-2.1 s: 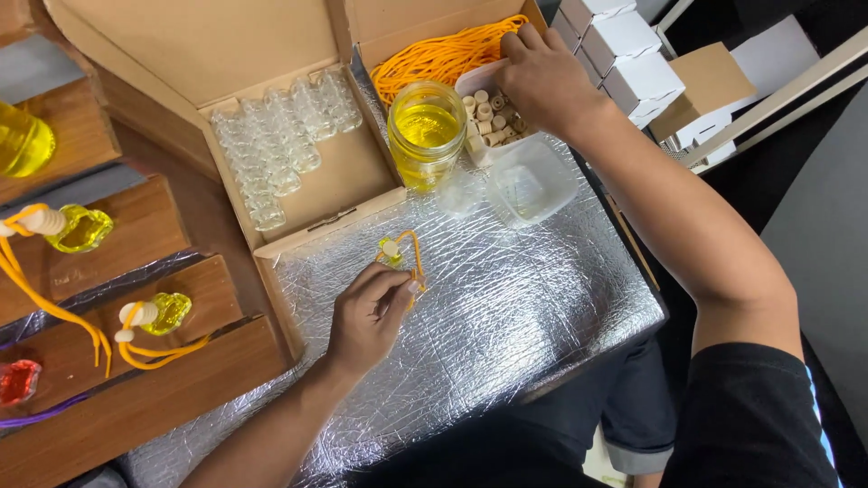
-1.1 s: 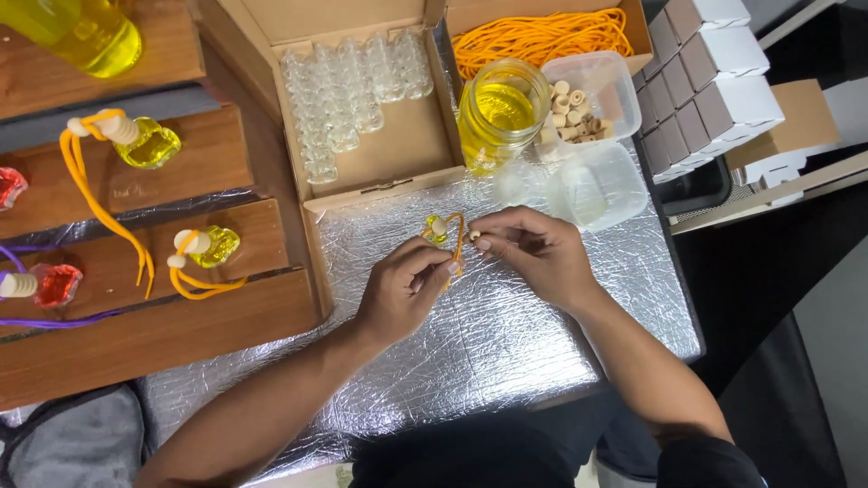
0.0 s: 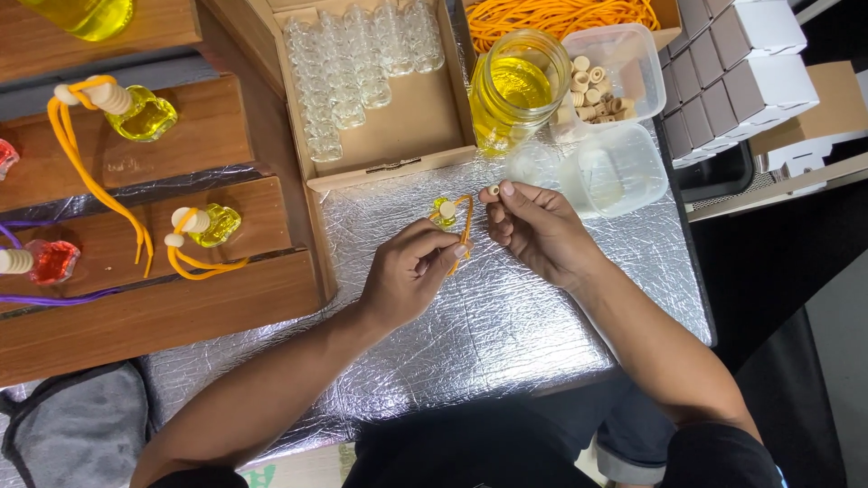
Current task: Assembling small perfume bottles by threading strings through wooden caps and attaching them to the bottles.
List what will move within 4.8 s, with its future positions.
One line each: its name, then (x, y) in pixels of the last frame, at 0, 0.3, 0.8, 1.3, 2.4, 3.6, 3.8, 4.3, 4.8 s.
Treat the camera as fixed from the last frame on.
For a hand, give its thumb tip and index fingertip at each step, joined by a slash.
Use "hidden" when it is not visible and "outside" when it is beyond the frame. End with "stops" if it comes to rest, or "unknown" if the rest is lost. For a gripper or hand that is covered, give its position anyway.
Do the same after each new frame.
orange string: (468, 226) (468, 227) (463, 235) (458, 232) (456, 231) (476, 241) (484, 236) (522, 225) (497, 260)
small wooden bead: (494, 190) (485, 198) (467, 230) (461, 233) (462, 240) (467, 245) (470, 243) (467, 229) (462, 223)
left hand: (457, 247)/(465, 248) (458, 248)/(465, 249) (457, 249)/(460, 256) (450, 246)/(450, 260) (449, 249)/(451, 260) (462, 252)/(463, 244) (467, 249)/(466, 241) (467, 231)/(463, 228) (456, 228)/(461, 230)
right hand: (504, 187)/(479, 195) (483, 207)/(486, 186) (470, 235)/(461, 223) (469, 235)/(458, 225) (468, 233)/(463, 237) (498, 223)/(491, 225) (521, 217)/(515, 217) (597, 213)/(588, 211) (566, 259)/(553, 265)

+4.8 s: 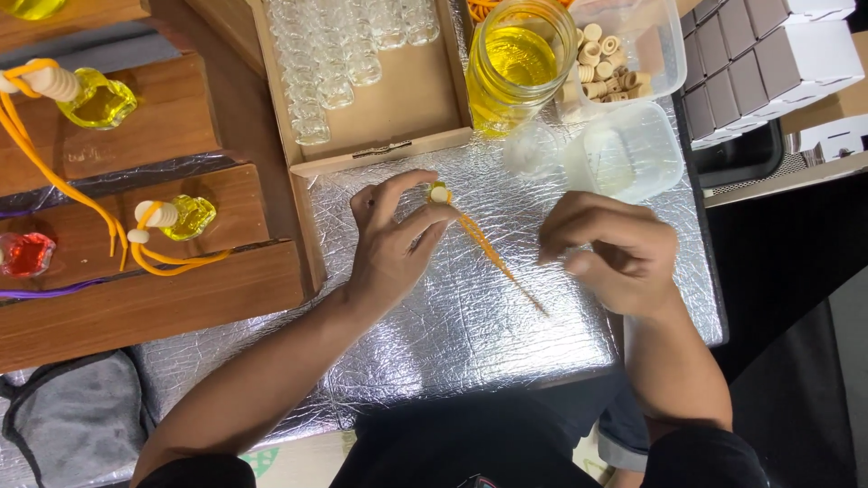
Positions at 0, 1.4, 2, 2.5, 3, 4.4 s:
small yellow perfume bottle with wooden cap: (438, 195) (438, 195) (438, 195) (444, 203) (449, 205) (471, 223)
orange string: (491, 253) (460, 280) (460, 284) (444, 283) (438, 266) (408, 247)
small wooden bead: (454, 213) (435, 216) (452, 223) (446, 217) (430, 218) (454, 228)
left hand: (447, 218)/(453, 220) (430, 213)/(438, 226) (443, 229)/(448, 240) (433, 223)/(435, 230) (415, 213)/(423, 223) (443, 234)/(449, 238)
right hand: (558, 261)/(546, 265) (444, 247)/(443, 253) (465, 228)/(464, 237) (464, 216)/(469, 230) (471, 204)/(463, 206) (482, 235)/(462, 218)

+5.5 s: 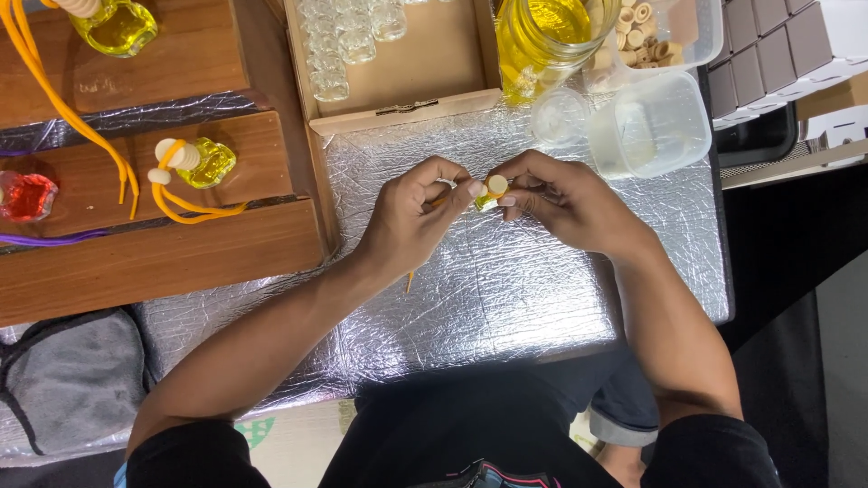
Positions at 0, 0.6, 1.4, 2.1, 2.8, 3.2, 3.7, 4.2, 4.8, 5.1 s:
small yellow perfume bottle with wooden cap: (492, 192) (481, 193) (479, 183) (478, 180) (482, 173) (484, 171) (479, 157) (473, 148) (458, 119) (458, 119)
orange string: (434, 206) (418, 203) (392, 148) (386, 157) (389, 160) (386, 157) (386, 142) stops
small wooden bead: (479, 187) (470, 182) (462, 177) (458, 178) (462, 173) (464, 169) (468, 153) (462, 140) (445, 113) (445, 113)
left hand: (470, 191)/(473, 197) (465, 185)/(468, 192) (467, 187)/(465, 159) (455, 180)/(456, 189) (467, 172)/(470, 181) (467, 171)/(470, 182) (427, 156)/(427, 110) (454, 191)/(468, 188) (459, 196)/(462, 191) (460, 194)/(461, 190)
right hand: (505, 202)/(488, 182) (482, 206)/(464, 174) (480, 190)/(466, 167) (486, 184)/(469, 162) (486, 184)/(471, 163) (484, 187)/(474, 155) (488, 170)/(484, 146) (488, 171)/(489, 140) (480, 174)/(476, 144) (482, 172)/(475, 141)

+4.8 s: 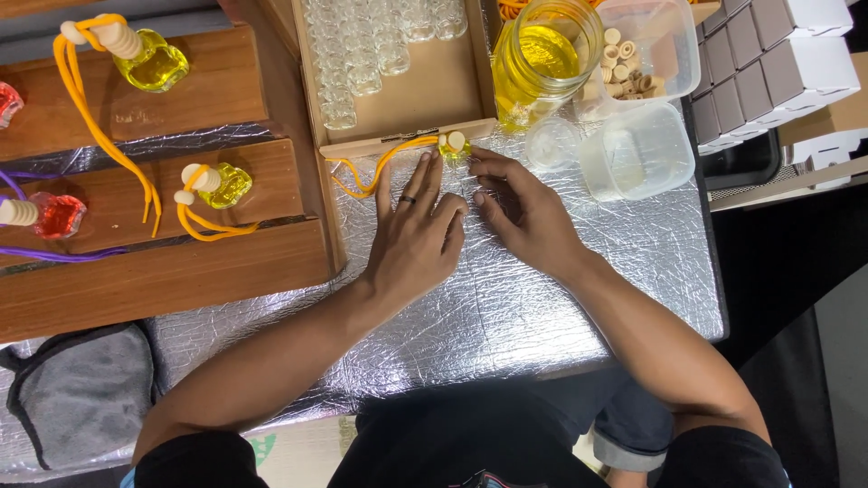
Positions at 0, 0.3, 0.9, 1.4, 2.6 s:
right hand: (476, 196)/(472, 168) (478, 194)/(471, 165) (480, 194)/(472, 168) (480, 196)/(471, 168) (472, 204)/(466, 196)

